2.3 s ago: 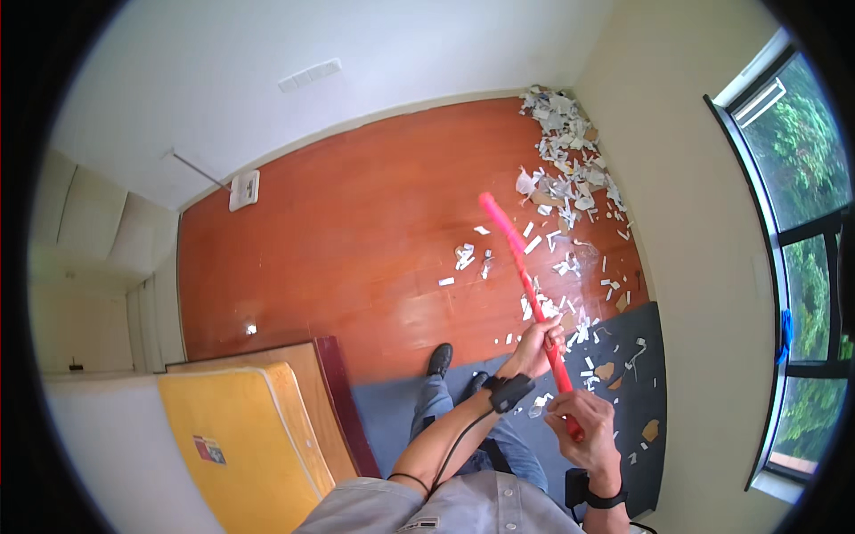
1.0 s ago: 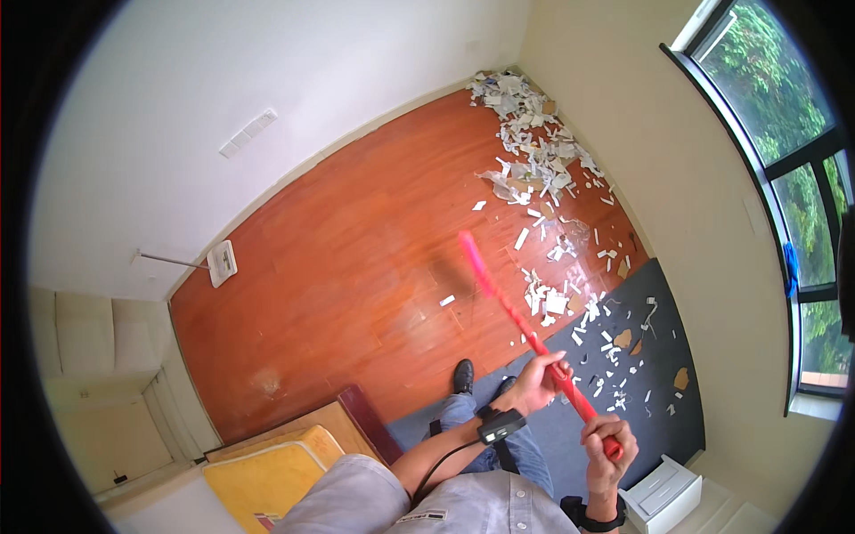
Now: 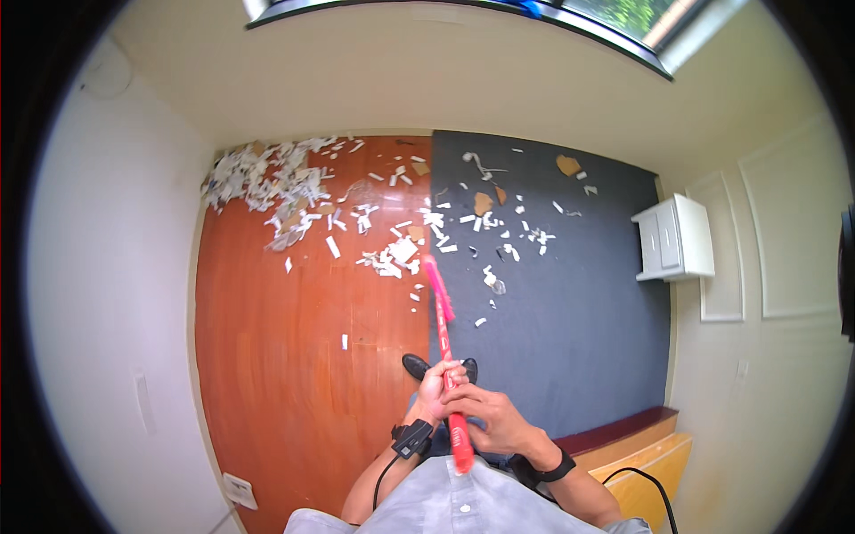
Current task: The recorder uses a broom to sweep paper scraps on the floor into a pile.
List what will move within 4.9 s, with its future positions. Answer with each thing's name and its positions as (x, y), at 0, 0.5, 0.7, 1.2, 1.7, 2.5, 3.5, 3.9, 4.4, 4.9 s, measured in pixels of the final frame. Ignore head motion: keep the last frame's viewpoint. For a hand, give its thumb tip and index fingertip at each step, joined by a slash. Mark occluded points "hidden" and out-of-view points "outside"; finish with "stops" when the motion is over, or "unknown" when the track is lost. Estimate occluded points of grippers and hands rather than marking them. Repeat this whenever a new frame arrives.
pink broom with red handle: (444, 336) (557, 376) (590, 382) (579, 389) (603, 368) (572, 327) (598, 341) (615, 358) (558, 333) (550, 353)
paper and cardboard scraps: (341, 214) (341, 214) (341, 214) (341, 214) (341, 214) (536, 258) (559, 276) (556, 254) (532, 246) (482, 233)
left hand: (454, 362)/(450, 369) (548, 421)/(544, 426) (566, 426)/(562, 433) (561, 425)/(558, 425) (587, 430)/(584, 433) (577, 420)/(575, 422) (599, 419)/(599, 420) (598, 386)/(596, 388) (560, 406)/(559, 408) (533, 396)/(532, 400)
right hand: (459, 423)/(460, 412) (536, 381)/(532, 383) (565, 385)/(563, 387) (545, 397)/(542, 398) (571, 386)/(566, 390) (543, 357)/(539, 360) (566, 355)/(562, 360) (589, 357)/(585, 360) (523, 349)/(518, 354) (516, 362)/(514, 366)

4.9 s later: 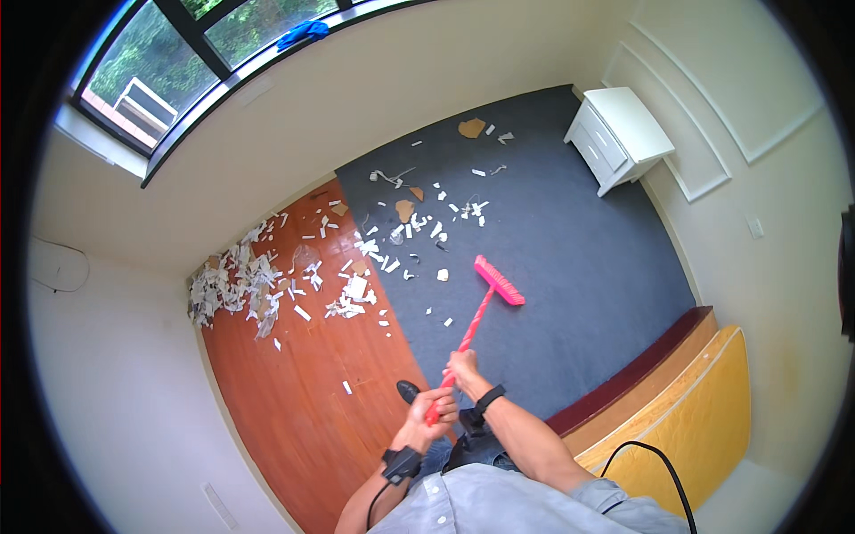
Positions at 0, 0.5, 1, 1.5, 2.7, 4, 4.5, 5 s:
pink broom with red handle: (469, 334) (411, 344) (420, 368) (357, 389) (437, 448) (399, 436) (316, 424) (507, 453)
paper and cardboard scraps: (314, 267) (300, 278) (277, 292) (265, 309) (313, 273) stops
left hand: (448, 388)/(445, 393) (429, 411)/(426, 415) (399, 424)/(395, 427) (367, 454)/(365, 456) (399, 496)/(396, 499) (362, 479)/(358, 480) (316, 490)/(315, 491) (368, 466)/(371, 468)
right hand: (452, 353)/(451, 358) (410, 366)/(412, 371) (414, 385)/(413, 388) (363, 401)/(364, 406) (420, 447)/(420, 448) (384, 439)/(385, 441) (315, 432)/(317, 436) (485, 464)/(486, 467)

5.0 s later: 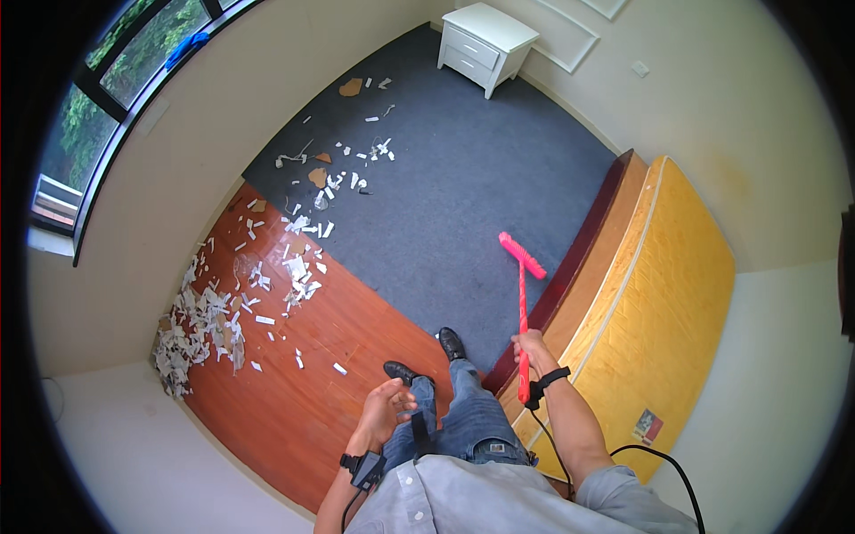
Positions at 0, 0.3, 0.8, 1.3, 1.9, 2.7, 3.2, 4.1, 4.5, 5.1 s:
pink broom with red handle: (522, 314) (449, 349) (497, 317) (381, 361) (439, 312) (415, 199) (301, 215) (277, 239) (340, 201) (304, 178)
paper and cardboard scraps: (262, 274) (262, 274) (262, 274) (262, 274) (262, 274) (262, 274) (202, 190) (209, 191) (204, 195) (218, 166)
left hand: (398, 381)/(403, 386) (439, 370)/(446, 377) (511, 340)/(513, 343) (410, 368)/(414, 370) (447, 329)/(449, 334) (430, 232)/(431, 236) (361, 232)/(357, 233) (320, 254)/(317, 253) (375, 225)/(372, 228) (343, 200)/(338, 202)
right hand: (508, 338)/(512, 339) (467, 390)/(467, 385) (532, 410)/(534, 404) (490, 411)/(479, 405) (462, 385)/(461, 379) (423, 261)/(420, 257) (362, 236)/(359, 235) (332, 233)/(332, 233) (355, 231)/(358, 227) (343, 186)/(345, 187)

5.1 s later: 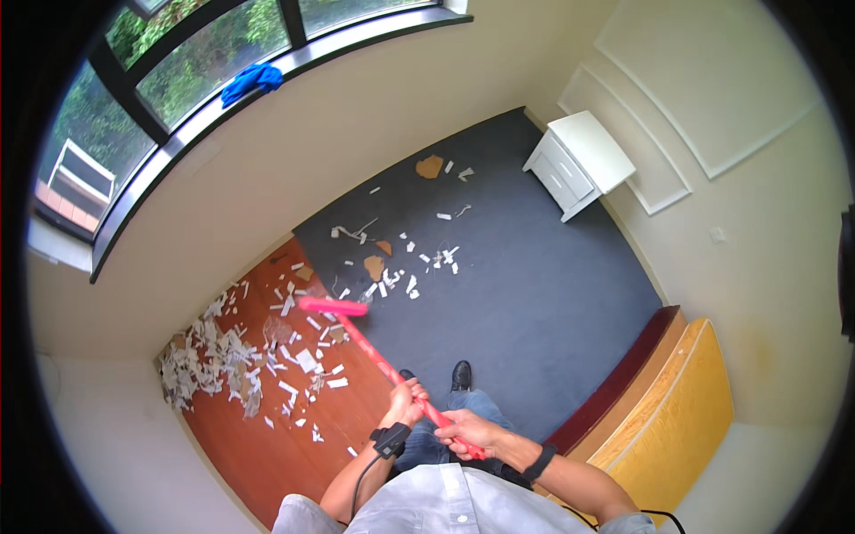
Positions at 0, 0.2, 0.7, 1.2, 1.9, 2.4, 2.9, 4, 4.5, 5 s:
pink broom with red handle: (383, 366) (462, 327) (582, 310) (521, 250) (515, 278) (533, 252) (477, 265) (567, 262) (572, 235) (569, 227)
paper and cardboard scraps: (286, 336) (288, 337) (288, 337) (288, 337) (406, 245) (422, 235) (350, 275) (360, 272) stops
left hand: (415, 379)/(411, 384) (480, 353)/(476, 358) (580, 344)/(578, 349) (528, 286)/(526, 286) (513, 315)/(512, 317) (529, 285)/(529, 289) (484, 295)/(485, 295) (558, 281)/(556, 280) (571, 253)/(569, 252) (565, 244)/(562, 240)
right hand: (438, 432)/(437, 427) (483, 406)/(484, 402) (573, 345)/(576, 344) (578, 317)/(569, 312) (533, 333)/(533, 328) (553, 308)/(551, 306) (534, 310)/(535, 311) (609, 340)/(601, 342) (620, 329)/(613, 331) (615, 348)/(608, 353)

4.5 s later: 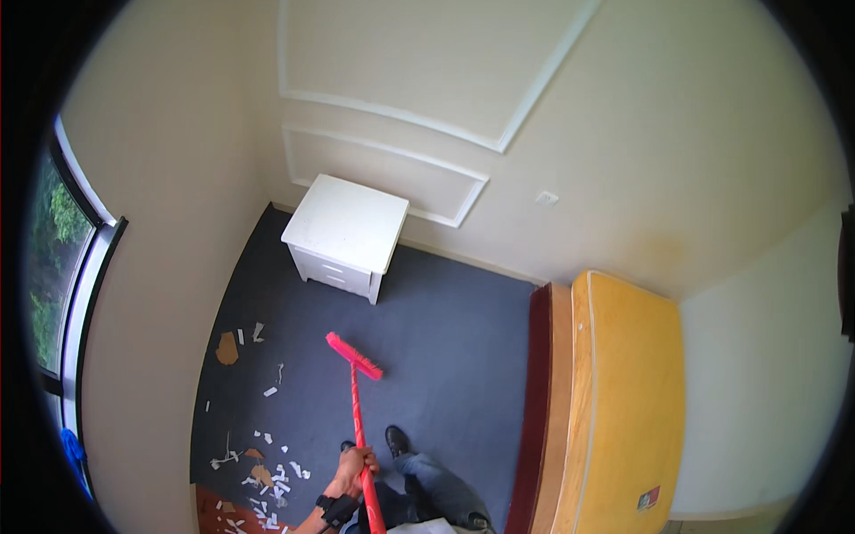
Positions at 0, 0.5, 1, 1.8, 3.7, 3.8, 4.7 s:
pink broom with red handle: (358, 425) (346, 429) (423, 413) (504, 312) (360, 424) (365, 422) (270, 404)
left hand: (370, 447)/(367, 450) (354, 454)/(347, 455) (427, 428)/(421, 431) (504, 343)/(502, 350) (366, 482)/(368, 484) (366, 479)/(368, 481) (301, 466)/(301, 474)
right hand: (474, 483)/(466, 490) (478, 510)/(473, 520) (503, 453)/(495, 465) (487, 336)/(487, 341) (368, 444)/(370, 442) (370, 442)/(372, 440) (289, 431)/(292, 429)

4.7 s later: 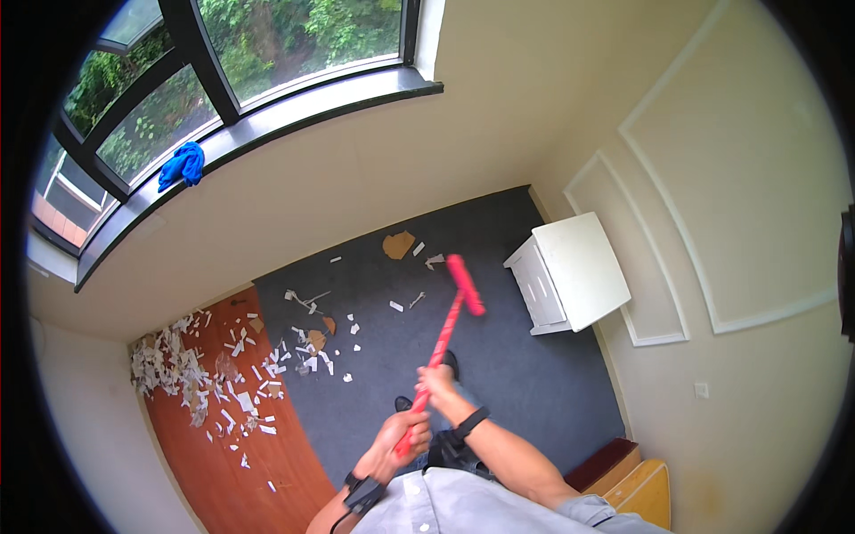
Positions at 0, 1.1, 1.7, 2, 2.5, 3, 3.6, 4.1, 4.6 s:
pink broom with red handle: (441, 346) (451, 249) (299, 269) (345, 239) (502, 213) (499, 204) (540, 201) (535, 222) (512, 222)
paper and cardboard scraps: (238, 366) (238, 366) (219, 271) (237, 355) stops
left hand: (425, 414)/(419, 420) (450, 292)/(449, 294) (331, 285)/(328, 290) (346, 267)/(342, 269) (474, 221)/(477, 236) (440, 213)/(442, 215) (450, 221)/(452, 220) (445, 231)/(446, 230) (435, 228)/(436, 227)
right hand: (418, 368)/(423, 370) (435, 285)/(440, 284) (307, 305)/(313, 307) (334, 282)/(340, 286) (489, 234)/(494, 237) (528, 225)/(525, 228) (538, 224)/(538, 225) (566, 251)/(565, 250) (536, 251)/(536, 252)

